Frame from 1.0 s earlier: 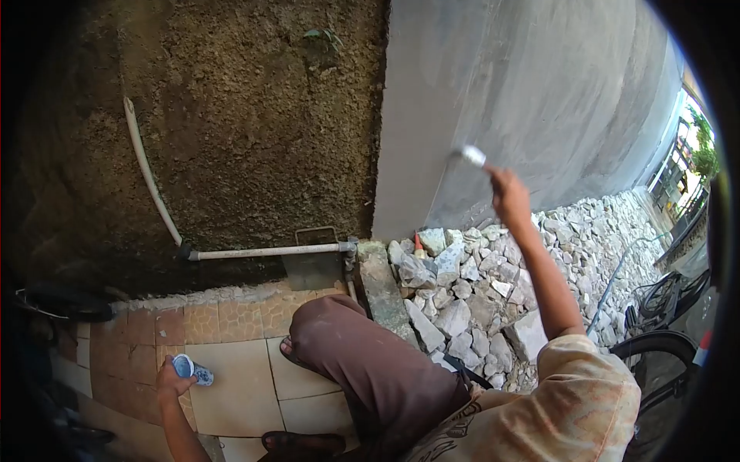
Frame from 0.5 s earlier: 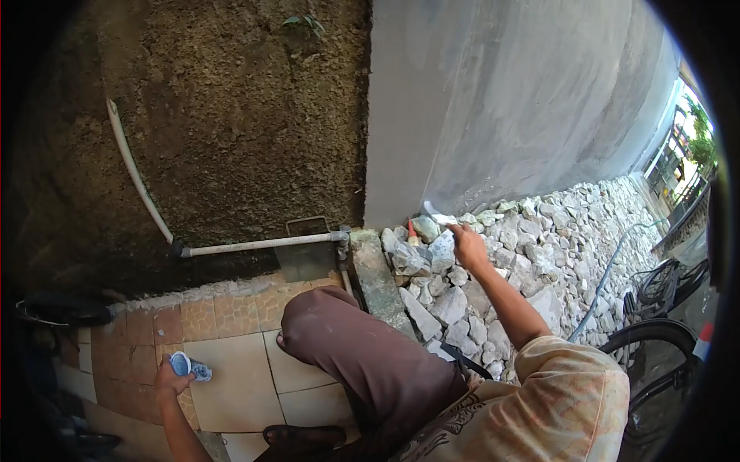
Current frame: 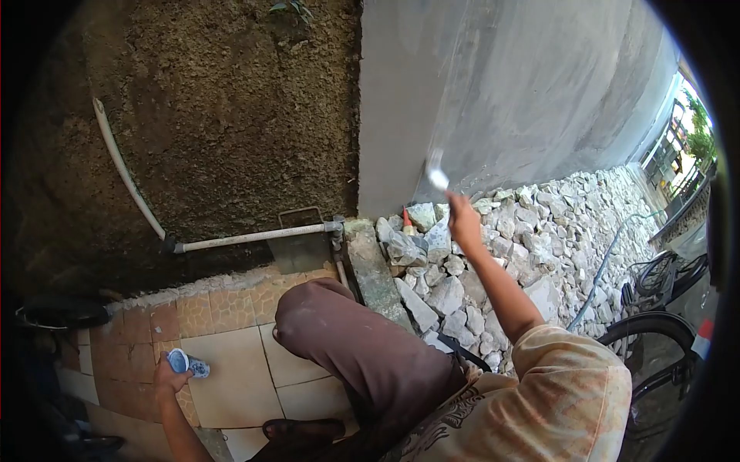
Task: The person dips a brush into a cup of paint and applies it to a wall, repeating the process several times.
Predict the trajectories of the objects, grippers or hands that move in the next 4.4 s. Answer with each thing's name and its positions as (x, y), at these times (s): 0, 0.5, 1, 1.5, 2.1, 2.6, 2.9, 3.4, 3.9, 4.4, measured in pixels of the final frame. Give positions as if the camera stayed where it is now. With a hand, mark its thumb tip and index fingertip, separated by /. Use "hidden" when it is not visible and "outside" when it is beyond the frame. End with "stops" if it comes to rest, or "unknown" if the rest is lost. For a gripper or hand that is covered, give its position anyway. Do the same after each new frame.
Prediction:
paint-stained brush with grey handle: (439, 180) (470, 129) (468, 135) (439, 188) (435, 206) (433, 203) (405, 177) (168, 342) (167, 324) (132, 332)
small plastic paint cup: (186, 364) (187, 366) (188, 362) (189, 364) (187, 360) (186, 358) (192, 360) (197, 354) (175, 343) (127, 382)
left hand: (190, 376)/(166, 353) (192, 377)/(168, 355) (193, 375)/(170, 353) (194, 376)/(171, 354) (191, 373)/(168, 349) (192, 371)/(169, 346) (200, 376)/(174, 351) (204, 366)/(182, 340) (188, 351)/(158, 336) (139, 377)/(94, 369)
right hand: (453, 207)/(448, 193) (476, 167)/(477, 148) (480, 168)/(481, 149) (459, 202)/(452, 195) (450, 220)/(444, 211) (443, 224)/(439, 213) (423, 204)/(421, 188) (227, 340)/(190, 307) (211, 343)/(190, 310) (182, 342)/(166, 336)

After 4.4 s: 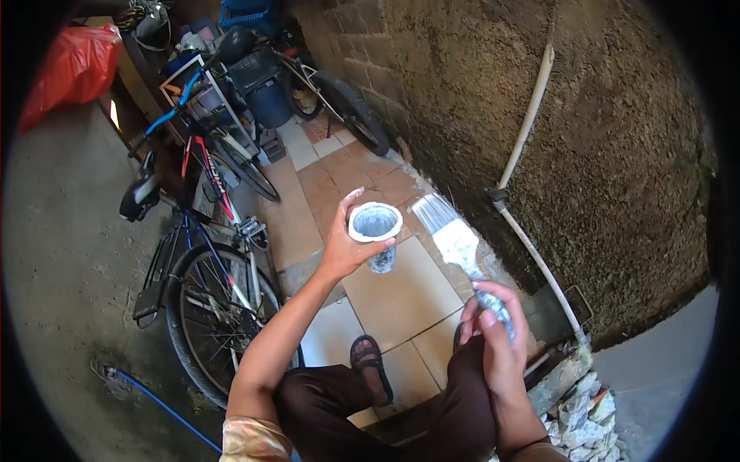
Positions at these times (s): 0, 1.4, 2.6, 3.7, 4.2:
paint-stained brush with grey handle: (460, 251) (488, 224) (451, 273) (476, 282) (487, 266)
small plastic paint cup: (377, 231) (403, 243) (424, 273) (446, 294) (436, 276)
left hand: (391, 243)/(363, 191) (419, 266)/(378, 191) (429, 295)/(422, 218) (442, 316)/(453, 236) (435, 299)/(435, 217)
right hand: (487, 311)/(476, 286) (550, 234)/(541, 222) (446, 289)/(455, 269) (488, 258)/(486, 282) (535, 239)/(515, 266)

